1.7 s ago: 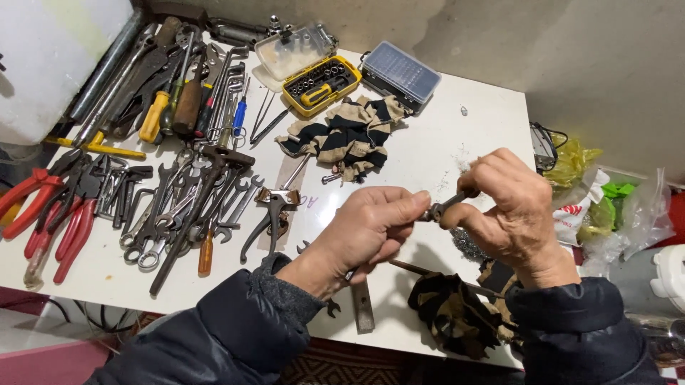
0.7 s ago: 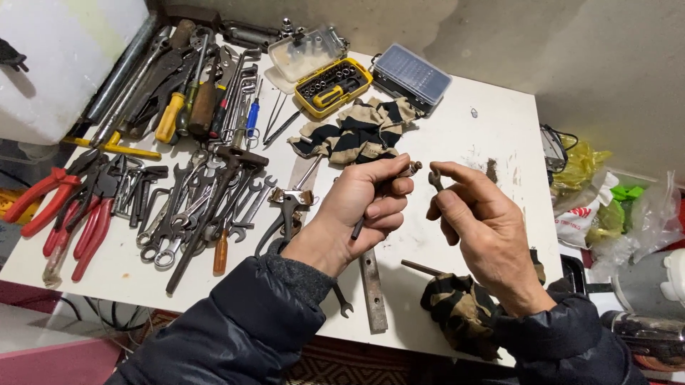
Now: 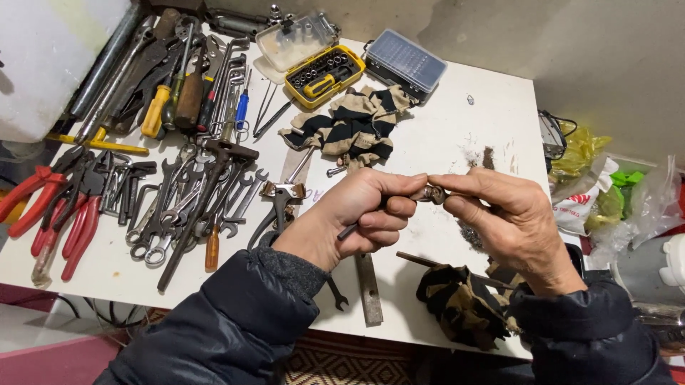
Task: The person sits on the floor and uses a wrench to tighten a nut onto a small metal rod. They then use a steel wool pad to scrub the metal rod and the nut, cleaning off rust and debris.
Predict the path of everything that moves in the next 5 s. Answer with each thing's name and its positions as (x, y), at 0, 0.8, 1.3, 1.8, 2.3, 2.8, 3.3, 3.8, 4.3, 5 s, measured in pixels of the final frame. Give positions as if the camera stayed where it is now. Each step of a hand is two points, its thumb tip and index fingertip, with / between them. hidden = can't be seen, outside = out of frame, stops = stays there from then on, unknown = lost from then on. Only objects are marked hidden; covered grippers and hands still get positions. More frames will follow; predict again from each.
small dark open-end wrench: (462, 201) (439, 188) (446, 190) (454, 203) (455, 198) (437, 197) (436, 193) (450, 203) (438, 202) (438, 194)
thin metal rod with nut: (383, 207) (394, 169) (395, 196) (385, 207) (394, 207) (397, 174) (384, 197) (390, 208) (398, 179) (398, 177)
left hand: (423, 180)/(411, 189) (427, 151)/(422, 163) (430, 148)/(418, 180) (428, 169)/(414, 183) (433, 168)/(435, 189) (429, 153)/(429, 162) (420, 152)/(408, 173) (430, 171)/(423, 187) (429, 155)/(425, 171) (430, 147)/(428, 165)
right hand: (447, 196)/(434, 180) (440, 179)/(432, 149) (449, 194)/(442, 158) (451, 201)/(437, 176) (452, 197)/(440, 173) (443, 179)/(431, 150) (440, 193)/(433, 162) (451, 201)/(440, 176) (444, 183)/(431, 154) (444, 186)/(438, 155)

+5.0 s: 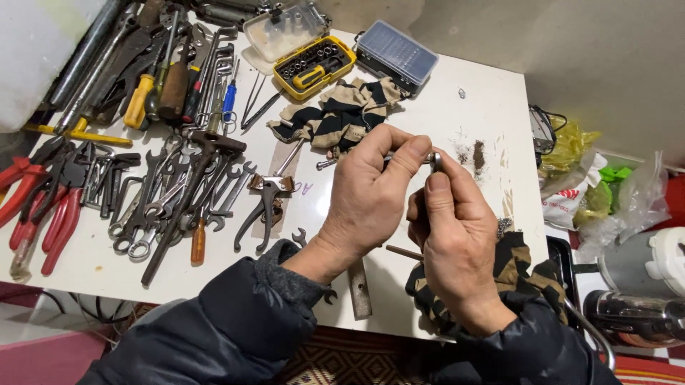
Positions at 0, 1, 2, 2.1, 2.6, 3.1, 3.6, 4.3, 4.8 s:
small dark open-end wrench: (430, 189) (438, 186) (444, 189) (445, 192) (455, 193) (445, 189) (433, 197) (436, 185) (442, 193)
thin metal rod with nut: (390, 171) (390, 190) (384, 197) (382, 198) (384, 200) (391, 190) (394, 169) (382, 188) (379, 198)
left hand: (422, 141)/(420, 159) (420, 135)/(409, 170) (419, 149)/(429, 173) (421, 154)/(427, 175) (425, 155)/(437, 186) (427, 148)/(419, 191) (431, 150)/(418, 172) (413, 136)/(412, 175) (419, 154)/(429, 176)
right hand: (435, 181)/(430, 149) (438, 188)/(442, 151) (443, 189)/(439, 156) (445, 192)/(440, 159) (447, 194)/(441, 165) (445, 186)/(438, 154) (444, 176)/(422, 173) (437, 186)/(434, 151) (438, 187)/(432, 156)

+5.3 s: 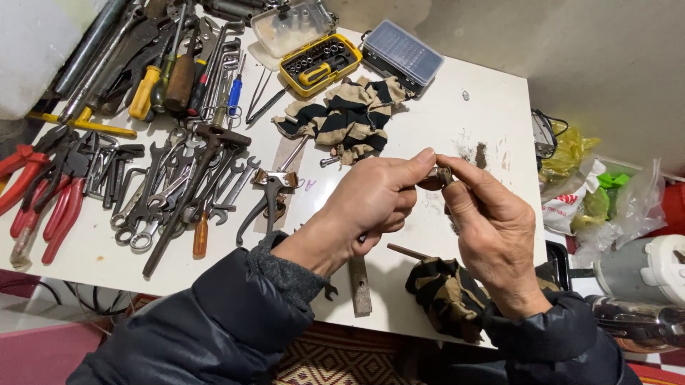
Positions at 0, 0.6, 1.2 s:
thin metal rod with nut: (391, 198) (400, 164) (386, 192)
left hand: (433, 148)/(450, 181) (439, 139)/(433, 161) (429, 150)/(424, 172)

